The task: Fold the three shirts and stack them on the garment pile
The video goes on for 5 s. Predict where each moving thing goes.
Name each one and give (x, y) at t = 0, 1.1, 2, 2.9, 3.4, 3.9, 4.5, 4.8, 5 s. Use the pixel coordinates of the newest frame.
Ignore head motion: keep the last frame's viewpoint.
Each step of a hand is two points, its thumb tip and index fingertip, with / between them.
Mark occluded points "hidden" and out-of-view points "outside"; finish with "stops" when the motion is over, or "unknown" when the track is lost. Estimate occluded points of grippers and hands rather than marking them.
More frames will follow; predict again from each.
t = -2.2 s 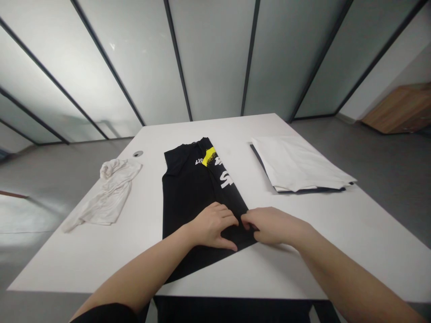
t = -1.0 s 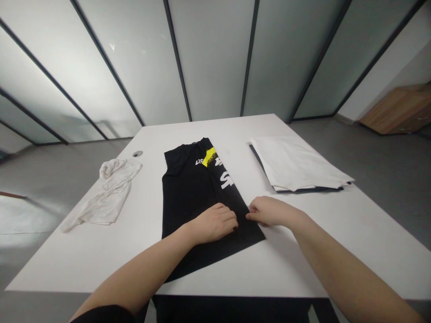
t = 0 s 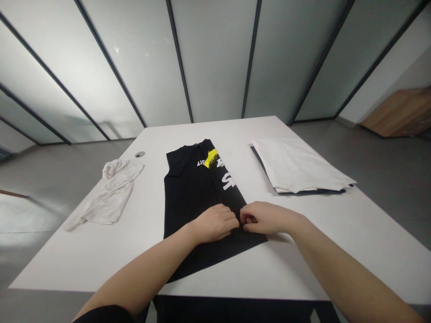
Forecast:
black T-shirt with yellow and white print: (203, 199) (202, 200) (200, 203) (197, 217) (194, 220) (195, 217) stops
left hand: (234, 230)/(235, 229) (240, 236)/(239, 234) (236, 247)/(242, 223) (232, 196)/(223, 180) (233, 204)/(221, 186) (235, 205)/(225, 185) (214, 189)/(213, 179) (198, 178)/(199, 175) (200, 176)/(201, 174)
right hand: (250, 228)/(247, 228) (234, 206)/(224, 201) (236, 198)/(225, 196) (248, 181)/(239, 181) (222, 179)/(217, 172) (212, 160)/(216, 152) (216, 158)/(213, 153) (209, 191)/(211, 178) (208, 190)/(212, 179)

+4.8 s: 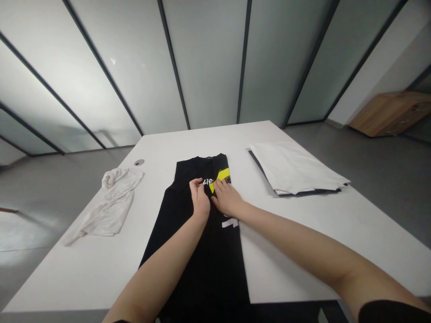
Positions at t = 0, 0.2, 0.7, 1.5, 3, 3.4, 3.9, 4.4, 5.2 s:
black T-shirt with yellow and white print: (200, 224) (200, 224) (202, 223) (210, 191) (215, 196) (216, 196) (216, 198) (210, 204) (208, 206)
left hand: (200, 184)/(201, 181) (202, 182)/(203, 179) (193, 174)/(193, 172) (186, 195)/(189, 191) (191, 196)/(194, 196) (187, 193)/(188, 187) (186, 193)/(188, 189) (181, 204)/(176, 211) (163, 183)/(155, 180)
right hand: (212, 196)/(213, 183) (210, 195)/(213, 184) (213, 186)/(217, 175) (216, 163)/(217, 156) (243, 201)/(235, 194) (234, 209)/(229, 209) (223, 228)/(215, 215) (224, 226)/(222, 227) (223, 273)/(213, 278)

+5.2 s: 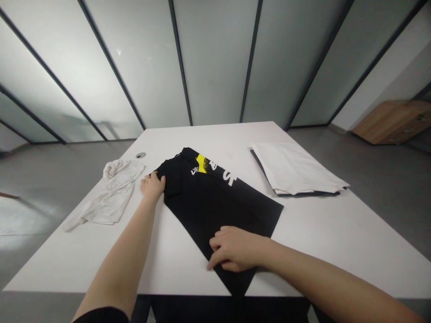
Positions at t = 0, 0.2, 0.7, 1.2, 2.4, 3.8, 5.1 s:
black T-shirt with yellow and white print: (207, 202) (209, 199) (209, 181) (209, 178) (212, 190) (217, 184) (208, 191)
left hand: (163, 177)/(156, 174) (163, 171)/(158, 170) (162, 169)/(157, 170) (170, 179)/(173, 179) (169, 182)/(169, 182) (196, 175)/(195, 170) (196, 181)/(199, 180)
right hand: (219, 266)/(209, 270) (217, 262)/(218, 260) (236, 215)/(242, 220) (246, 204)/(239, 203) (233, 255)/(234, 246) (255, 201)/(254, 201) (253, 196)/(252, 200)

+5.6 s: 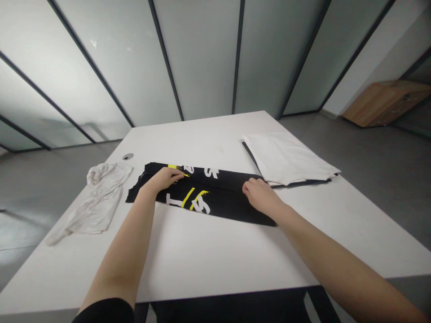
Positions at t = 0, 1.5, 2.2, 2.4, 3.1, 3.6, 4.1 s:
right hand: (247, 189)/(245, 193) (244, 195)/(245, 197) (238, 199)/(246, 206) (239, 190)/(239, 191) (256, 185)/(256, 189) (255, 183)/(250, 182) (250, 205)/(252, 206)

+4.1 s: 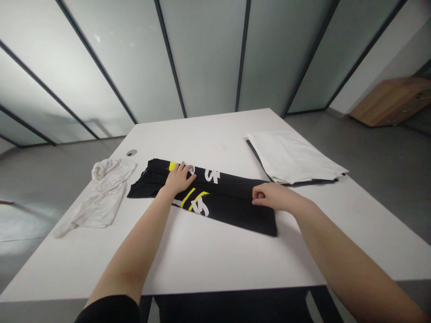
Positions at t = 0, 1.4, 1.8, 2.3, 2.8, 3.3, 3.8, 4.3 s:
left hand: (194, 175)/(192, 167) (218, 193)/(218, 193) (218, 192)/(218, 192) (217, 187)/(217, 190) (218, 194)/(217, 193) (206, 188)/(205, 185) (180, 170)/(178, 165) (180, 170)/(179, 163)
right hand: (254, 204)/(256, 204) (262, 197)/(259, 191) (253, 202)/(251, 200) (253, 185)/(250, 187) (255, 202)/(252, 200) (265, 197)/(260, 202) (247, 187)/(244, 180) (249, 179)/(248, 179)

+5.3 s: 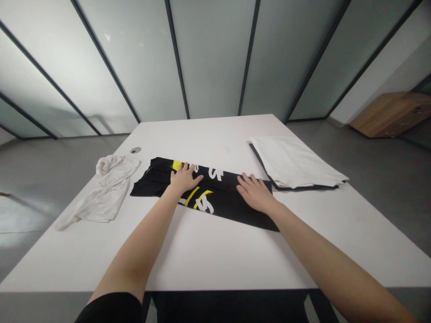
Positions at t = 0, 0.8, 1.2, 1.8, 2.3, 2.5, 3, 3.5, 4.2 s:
left hand: (202, 176)/(195, 167) (215, 185)/(215, 174) (196, 169)/(192, 162) (208, 174)/(209, 168) (171, 163)/(163, 158) (162, 163)/(156, 159) (205, 202)/(207, 185) (168, 189)/(171, 177) (141, 181)/(141, 179)
right hand: (237, 186)/(237, 178) (236, 191)/(232, 181) (239, 186)/(241, 175) (213, 176)/(215, 166) (224, 186)/(230, 173) (234, 189)/(240, 176) (215, 199)/(215, 183) (223, 210)/(220, 194) (237, 198)/(233, 194)

